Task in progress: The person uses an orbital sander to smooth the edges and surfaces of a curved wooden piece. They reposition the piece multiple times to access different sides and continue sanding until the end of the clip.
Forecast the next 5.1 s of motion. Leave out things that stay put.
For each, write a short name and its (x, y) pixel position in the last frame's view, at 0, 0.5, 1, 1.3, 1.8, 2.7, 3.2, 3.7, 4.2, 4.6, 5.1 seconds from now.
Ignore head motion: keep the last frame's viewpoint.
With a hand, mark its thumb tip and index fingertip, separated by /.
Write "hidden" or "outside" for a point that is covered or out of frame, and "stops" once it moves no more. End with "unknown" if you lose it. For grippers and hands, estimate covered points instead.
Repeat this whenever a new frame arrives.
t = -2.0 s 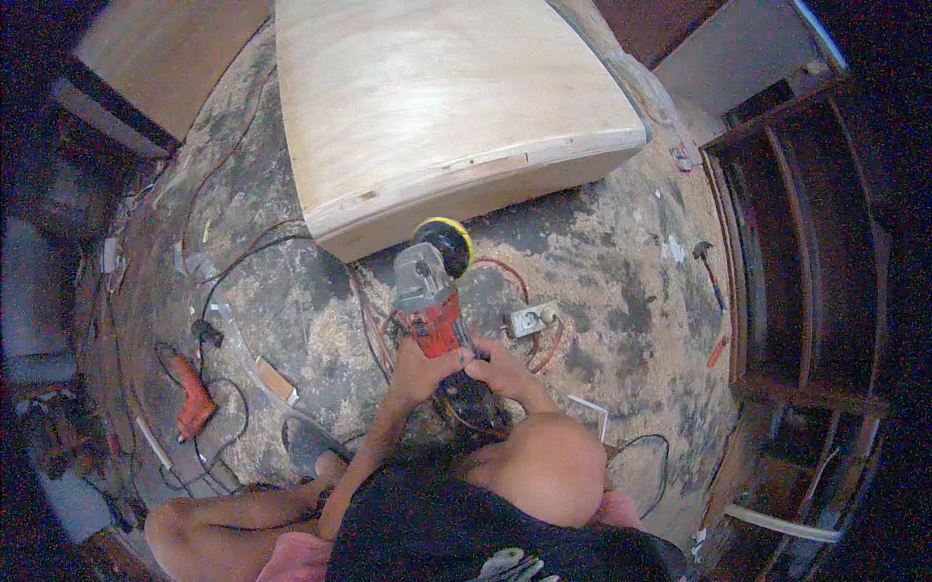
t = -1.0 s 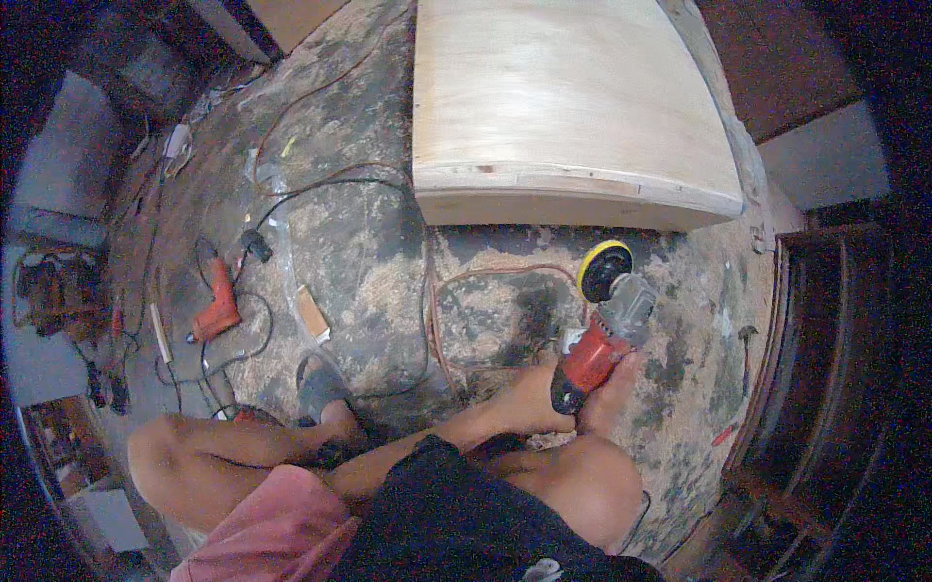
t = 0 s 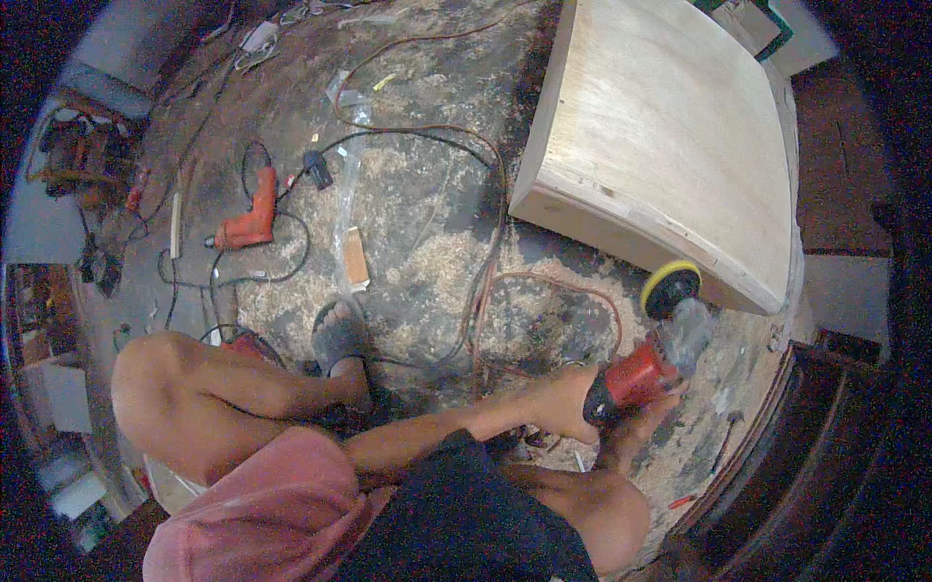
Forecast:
red and grey power sander with yellow disc: (654, 361) (604, 249) (619, 262) (595, 246) (588, 249) (594, 267) (602, 280) (642, 304) (573, 249) (671, 357) (642, 458)
left hand: (596, 437)/(610, 383) (595, 377)/(602, 312) (603, 390)/(614, 324) (593, 373)/(602, 302) (589, 379)/(604, 310) (586, 387)/(603, 323) (589, 388)/(602, 328) (602, 409)/(622, 345) (579, 357)/(584, 290) (606, 427)/(625, 386) (582, 462)/(605, 432)
right hand: (671, 379)/(669, 353) (567, 277)/(657, 214) (578, 285)/(667, 228) (561, 276)/(643, 212) (556, 288)/(636, 223) (558, 300)/(634, 241) (562, 305)/(636, 247) (598, 326)/(681, 290) (548, 279)/(621, 219) (678, 370)/(693, 356) (656, 432)/(652, 413)

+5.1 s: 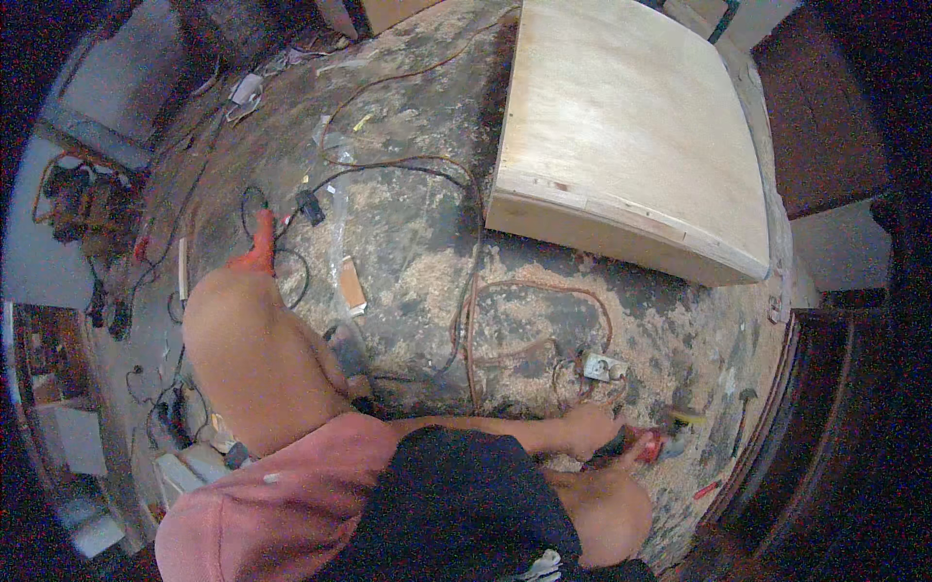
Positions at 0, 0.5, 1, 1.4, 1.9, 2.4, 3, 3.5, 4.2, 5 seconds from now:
red and grey power sander with yellow disc: (650, 444) (623, 458) (612, 448) (608, 445) (608, 437) stops
pale plywood cabinet with rounded edges: (629, 138) (629, 138) (629, 138) (629, 138) (629, 138) (630, 133) (635, 132) (629, 124) (626, 147) (606, 139)
left hand: (591, 458)/(611, 426) (572, 472)/(581, 446) (557, 443)/(566, 425) (559, 436)/(572, 418) (561, 254)/(553, 243) (541, 216)/(508, 183) (561, 213)/(514, 178) (571, 201)/(523, 171) (530, 200)/(496, 175) (443, 169)/(451, 174)
right hand: (660, 416)/(654, 399) (622, 406)/(619, 394) (591, 401)/(588, 393) (576, 406)/(576, 399) (552, 430)/(555, 420) (659, 261)/(672, 236) (596, 205)/(623, 157) unknown

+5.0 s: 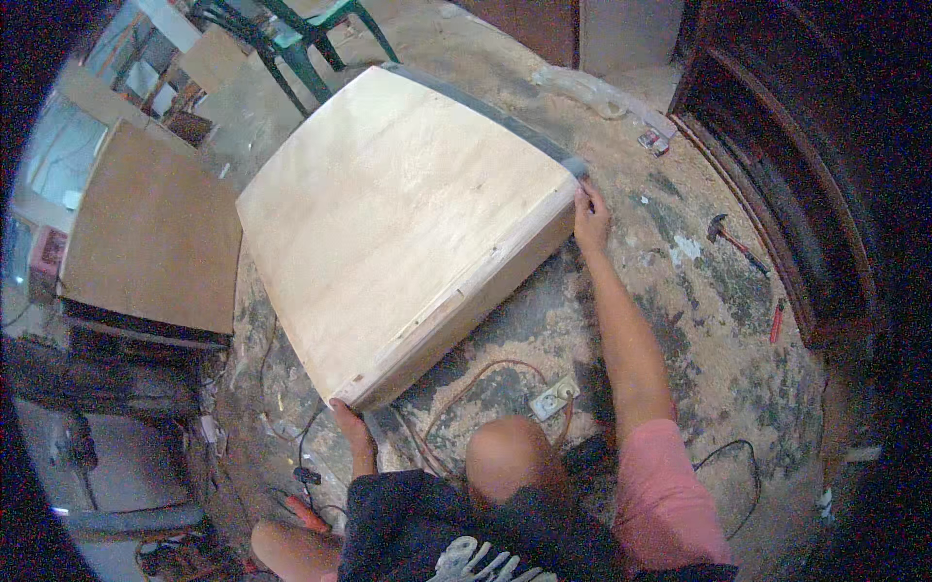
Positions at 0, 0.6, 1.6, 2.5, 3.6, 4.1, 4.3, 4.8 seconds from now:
pale plywood cabinet with rounded edges: (405, 233) (406, 225) (379, 255) (282, 166) (286, 142) (285, 131) (296, 112) (323, 84)
left hand: (328, 398)/(342, 385) (330, 393)/(340, 382) (132, 344)/(166, 326) (127, 172)/(137, 185) (203, 70)/(206, 72) (225, 31)/(217, 31) (198, 70)/(192, 62) (200, 81)/(191, 81)
right hand: (574, 190)/(585, 177) (588, 169)/(580, 174) (656, 47)/(666, 85) outside (319, 7)/outside (284, 62)/(387, 49) (304, 55)/(415, 52) (376, 63)/(498, 62)

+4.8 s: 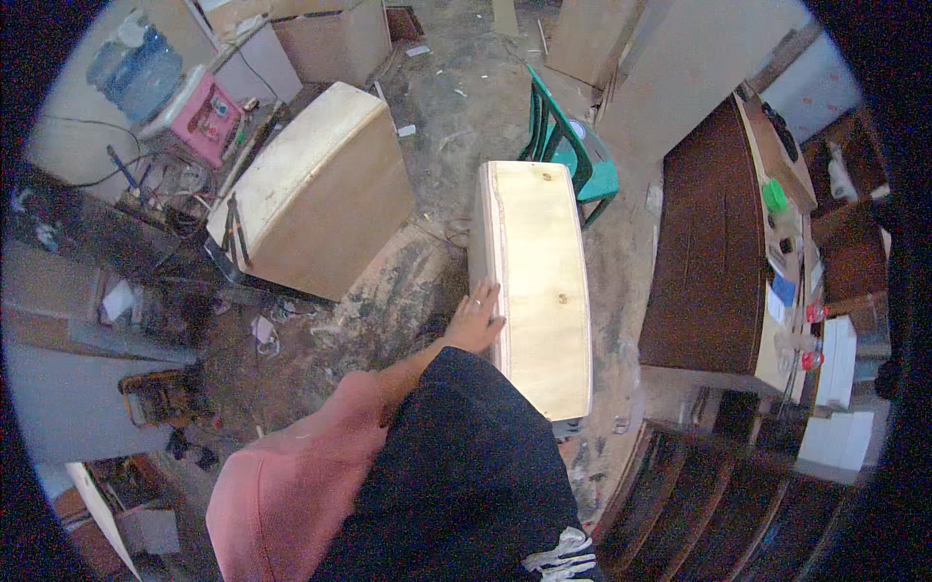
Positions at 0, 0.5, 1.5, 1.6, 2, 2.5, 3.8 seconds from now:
pale plywood cabinet with rounded edges: (536, 288) (533, 281) (540, 292) (552, 299) (582, 323) (590, 385) (597, 393)
left hand: (501, 320)/(495, 283) (493, 204)/(475, 176) (611, 211)/(605, 192) (631, 226)/(626, 205) (689, 305)/(693, 280) (696, 417)/(712, 394) (454, 369)/(514, 379)
right hand: (544, 421)/(569, 434) (538, 441)/(543, 459) (446, 424)/(434, 438) (433, 412)/(422, 426) (434, 363)/(432, 374) (446, 359)/(444, 371) (359, 381)/(365, 390)

